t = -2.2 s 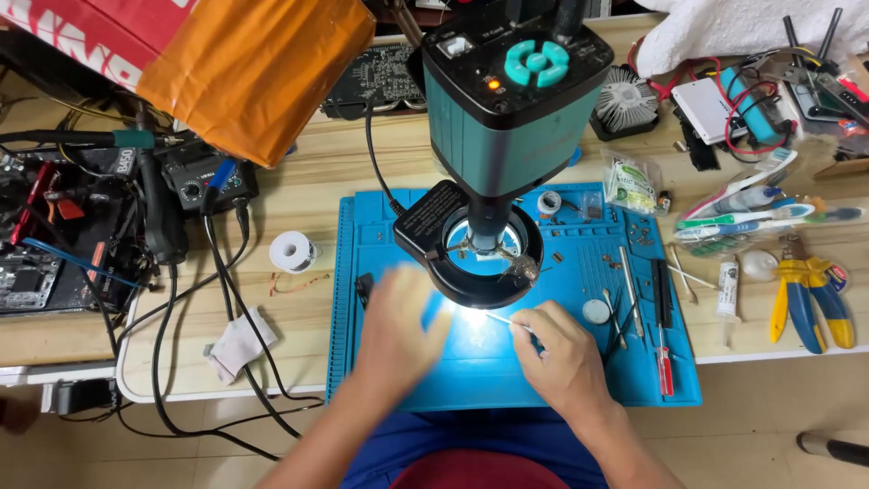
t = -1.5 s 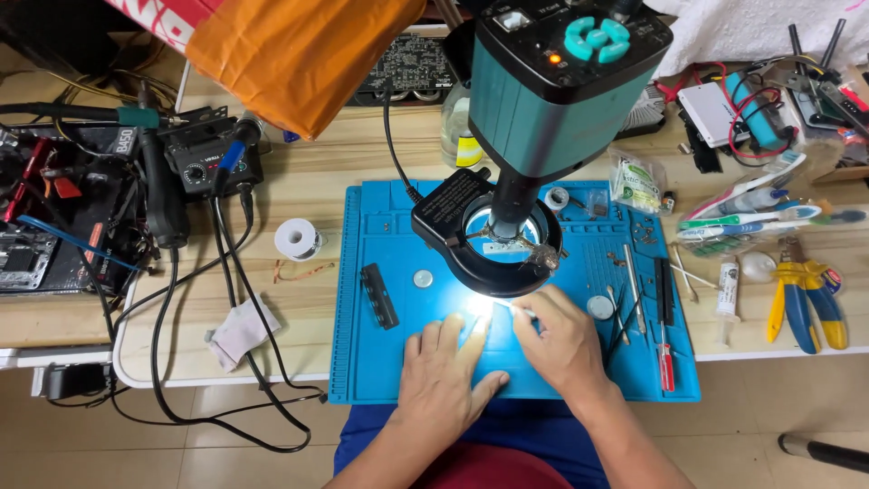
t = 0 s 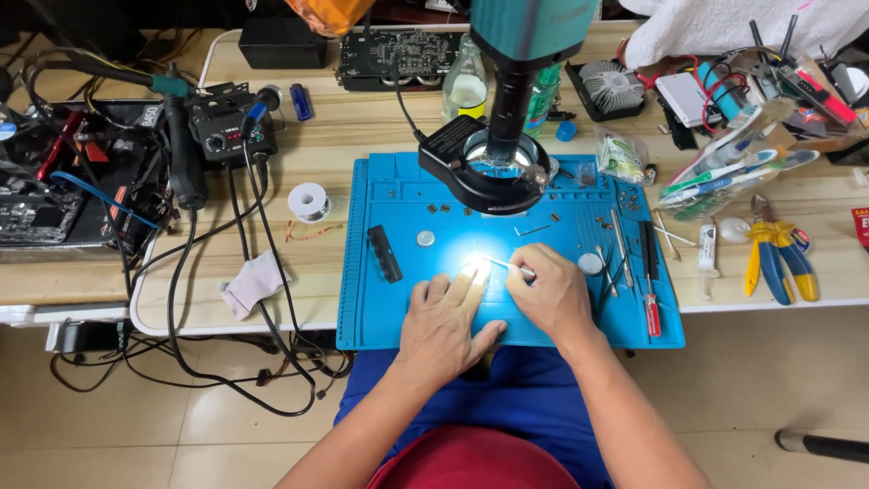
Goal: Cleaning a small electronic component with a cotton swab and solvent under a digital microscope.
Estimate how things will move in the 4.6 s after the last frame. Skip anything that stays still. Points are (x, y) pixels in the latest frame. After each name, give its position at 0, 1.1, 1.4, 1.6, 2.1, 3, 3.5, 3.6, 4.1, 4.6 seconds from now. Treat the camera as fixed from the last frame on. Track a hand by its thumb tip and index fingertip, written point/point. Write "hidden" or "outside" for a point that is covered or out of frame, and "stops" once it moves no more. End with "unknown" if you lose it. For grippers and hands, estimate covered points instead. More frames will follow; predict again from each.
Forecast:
white cotton swab: (508, 268) (506, 272) (507, 271) (507, 271) (510, 272) (522, 256) (522, 256) (522, 256) (509, 259) (507, 266)
left hand: (501, 327)/(481, 273) (470, 255)/(459, 247) (474, 257)/(461, 259) (472, 257)/(459, 260) (470, 259)/(455, 255) (474, 260)/(475, 258) (476, 271)/(468, 271) (468, 264)/(461, 270) (473, 284)/(468, 270) (472, 284)/(467, 272)
right hand: (515, 269)/(517, 275) (512, 272)/(515, 278) (510, 273)/(515, 281) (511, 273)/(514, 280) (517, 273)/(519, 283) (530, 262)/(526, 261) (529, 261)/(527, 260) (528, 262)/(527, 262) (517, 262)/(517, 268) (513, 269)/(515, 274)

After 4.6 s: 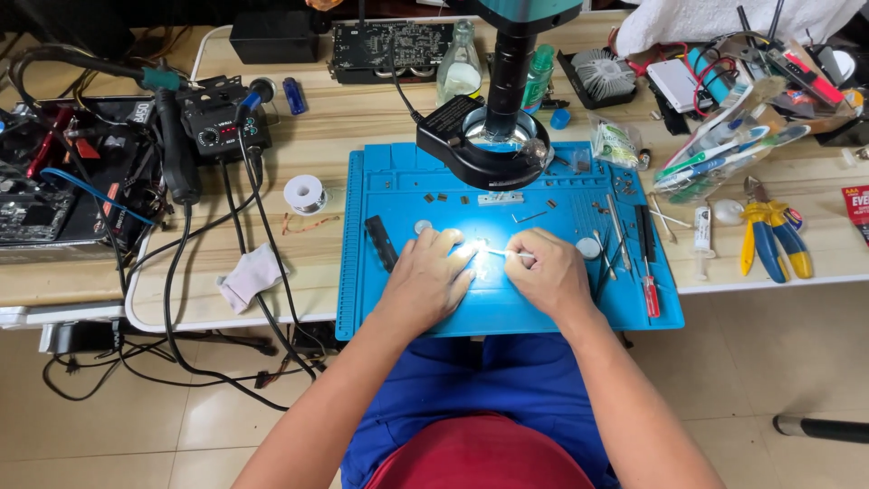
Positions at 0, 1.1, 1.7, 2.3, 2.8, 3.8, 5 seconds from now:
left hand: (472, 272)/(466, 260) (471, 248)/(473, 239) (469, 257)/(464, 261) (477, 246)/(465, 250) (472, 251)/(479, 241) (470, 275)/(475, 259) (470, 275)/(475, 260)

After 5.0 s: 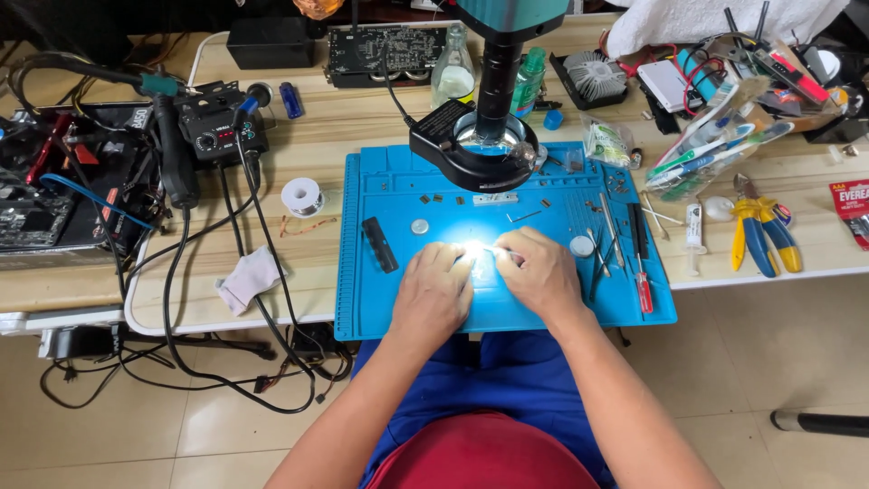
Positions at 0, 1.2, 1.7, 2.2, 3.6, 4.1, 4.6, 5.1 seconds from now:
white cotton swab: (502, 253) (501, 254) (514, 235) (509, 237) (506, 254) (507, 260) (507, 252) (513, 252)
left hand: (465, 275)/(470, 260) (466, 269)/(463, 270) (472, 242)/(463, 243) (472, 250)/(476, 241) (484, 264)/(484, 239) (486, 266)/(485, 242) (480, 260)/(482, 238) (478, 258)/(485, 236)
right hand: (501, 254)/(501, 258) (499, 254)/(500, 256) (515, 241)/(514, 237) (519, 242)/(517, 238) (506, 253)/(505, 257) (504, 257)/(500, 263) (509, 252)/(508, 257) (518, 255)/(514, 258)

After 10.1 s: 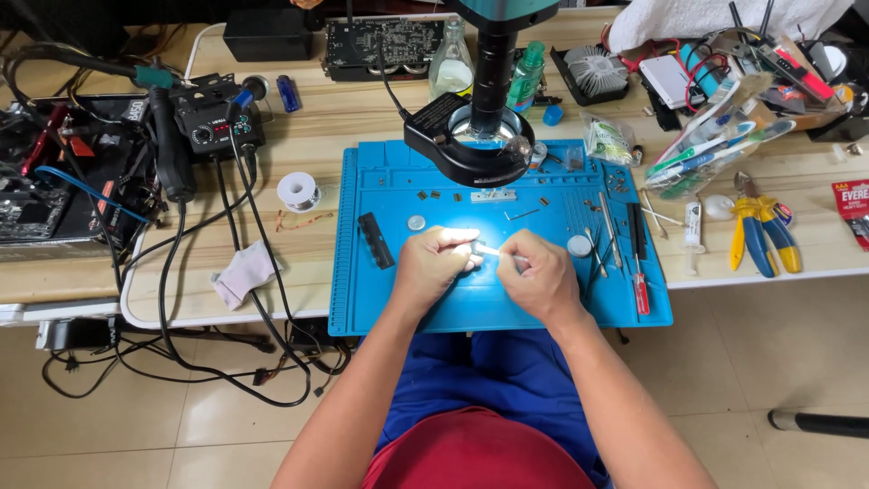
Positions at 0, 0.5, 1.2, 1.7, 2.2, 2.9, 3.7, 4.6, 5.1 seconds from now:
white cotton swab: (500, 254) (501, 244) (499, 244) (499, 254) (528, 235) (549, 231) stops
left hand: (464, 254)/(474, 232) (472, 258)/(478, 243) (473, 260)/(462, 209) (473, 263)/(464, 208) (471, 254)/(473, 231) (468, 248)/(462, 226) (461, 246)/(462, 230) (464, 239)/(461, 220) (465, 242)/(476, 234)
right hand: (505, 256)/(505, 262) (494, 258)/(496, 248) (507, 248)/(505, 252) (502, 258)/(500, 263) (532, 236)/(521, 225) (481, 254)/(484, 239) (476, 252)/(477, 242) (480, 252)/(481, 257) (239, 279)/(231, 273)

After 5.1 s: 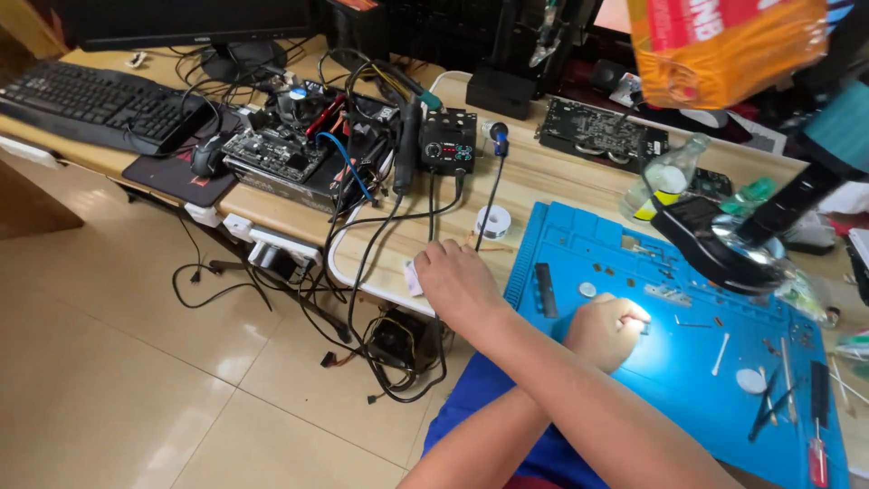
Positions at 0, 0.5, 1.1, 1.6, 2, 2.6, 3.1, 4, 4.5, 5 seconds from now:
small electronic chip: (644, 326) (648, 326) (631, 311) (636, 315) (632, 317) (634, 319) (632, 318) (635, 315) stops
small pale pink cloth: (414, 277) (452, 281) (634, 322) (631, 327) (637, 334) (636, 333) (634, 337) (644, 336) (641, 331) (636, 332)
left hand: (634, 325)/(647, 321) (641, 321)/(650, 318) (623, 315)/(629, 301) (629, 329)/(636, 302) (626, 331)/(621, 300) (628, 324)/(622, 300) (622, 325)/(616, 303) (628, 313)/(628, 299) (635, 320)/(637, 306) (628, 315)/(637, 301)
right hand: (432, 274)/(428, 266) (463, 283)/(458, 269) (656, 335)/(651, 325) (651, 315)/(649, 331) (652, 326)/(649, 335) (653, 327)/(657, 327) (648, 327)/(648, 330) (657, 330)/(656, 323) (652, 320)/(655, 316) (648, 324)/(653, 323)

